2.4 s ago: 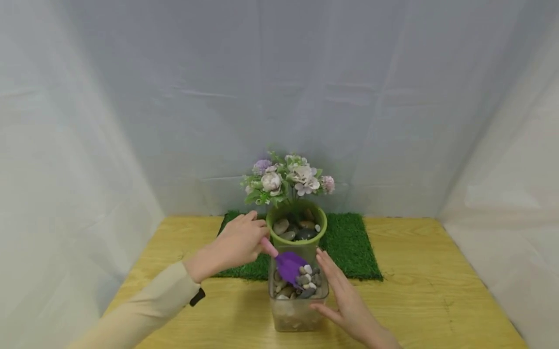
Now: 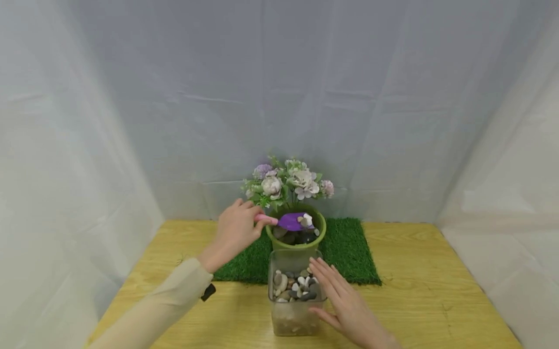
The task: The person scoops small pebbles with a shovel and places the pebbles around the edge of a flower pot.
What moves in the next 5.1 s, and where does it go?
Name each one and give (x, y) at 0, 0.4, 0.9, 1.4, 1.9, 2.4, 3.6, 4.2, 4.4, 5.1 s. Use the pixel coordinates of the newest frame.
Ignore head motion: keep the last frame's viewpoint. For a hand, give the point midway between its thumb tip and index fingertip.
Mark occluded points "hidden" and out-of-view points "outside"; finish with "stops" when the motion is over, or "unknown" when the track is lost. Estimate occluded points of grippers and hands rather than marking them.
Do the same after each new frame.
purple shovel with pink handle: (286, 222) (293, 222) (295, 224) (282, 221) (279, 250) (283, 272) (288, 271) stops
left hand: (257, 218) (274, 214) (276, 215) (253, 214) (252, 234) (267, 256) (266, 249) (265, 248) (266, 249) (266, 253)

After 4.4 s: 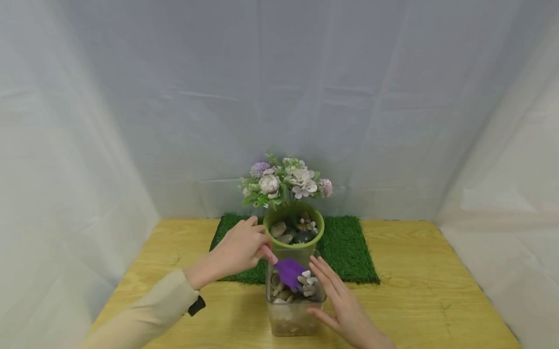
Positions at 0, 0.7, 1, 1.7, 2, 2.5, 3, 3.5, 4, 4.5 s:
purple shovel with pink handle: (285, 269) (288, 271) (287, 278) (288, 282) (284, 277) (265, 262) (257, 230) (267, 217) (261, 217) (264, 239)
scoop of white and tan pebbles: hidden hidden hidden (312, 286) (310, 277) (289, 258) (280, 226) (283, 218) (284, 224) (284, 224)
left hand: (263, 249) (264, 253) (260, 261) (260, 267) (255, 266) (233, 256) (228, 227) (243, 212) (237, 212) (230, 234)

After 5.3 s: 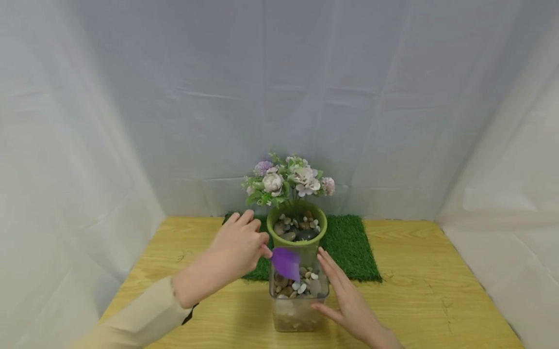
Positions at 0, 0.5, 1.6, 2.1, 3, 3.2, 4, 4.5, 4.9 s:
purple shovel with pink handle: (282, 261) (285, 272) (285, 269) (286, 268) (290, 269) (290, 268) (287, 261) (279, 264) (269, 239)
scoop of tan and dark pebbles: hidden hidden hidden hidden hidden hidden (305, 273) (303, 270) (290, 241)
left hand: (256, 245) (274, 252) (268, 254) (266, 249) (267, 247) (267, 247) (258, 245) (249, 252) (236, 233)

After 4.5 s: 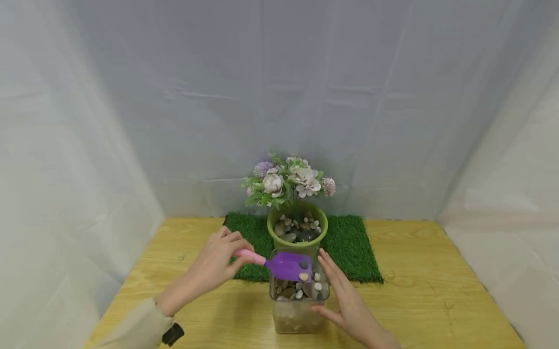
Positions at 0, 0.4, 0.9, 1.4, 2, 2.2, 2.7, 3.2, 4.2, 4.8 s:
purple shovel with pink handle: (279, 266) (269, 241) (263, 216) (265, 214) (279, 253) (281, 263) (285, 272) (288, 272) stops
scoop of tan and dark pebbles: (304, 271) (290, 243) (280, 223) hidden hidden hidden hidden hidden hidden hidden
left hand: (249, 254) (236, 234) (232, 209) (232, 208) (247, 239) (251, 244) (268, 253) (275, 253) (267, 252) (265, 246)

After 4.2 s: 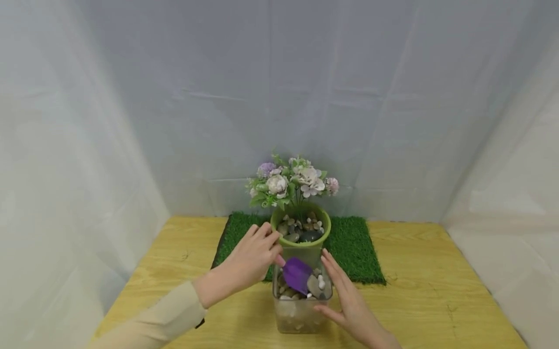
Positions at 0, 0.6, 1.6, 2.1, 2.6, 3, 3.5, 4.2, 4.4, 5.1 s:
purple shovel with pink handle: (293, 272) (295, 270) (291, 257) (282, 257) (301, 271) (296, 272) (295, 269) (298, 275) (297, 270) (294, 272)
left hand: (270, 250) (268, 245) (257, 240) (251, 244) (280, 254) (285, 250) (283, 247) (297, 250) (285, 248) (270, 249)

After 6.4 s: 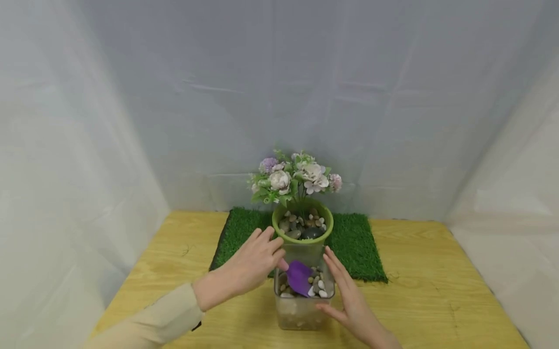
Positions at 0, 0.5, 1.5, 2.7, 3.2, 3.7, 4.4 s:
scoop of white and brown pebbles: hidden hidden (315, 282) (316, 276) (317, 277) (319, 279) (318, 270)
left hand: (269, 256) (273, 250) (265, 248) (268, 247) (270, 254) (268, 260) (256, 260)

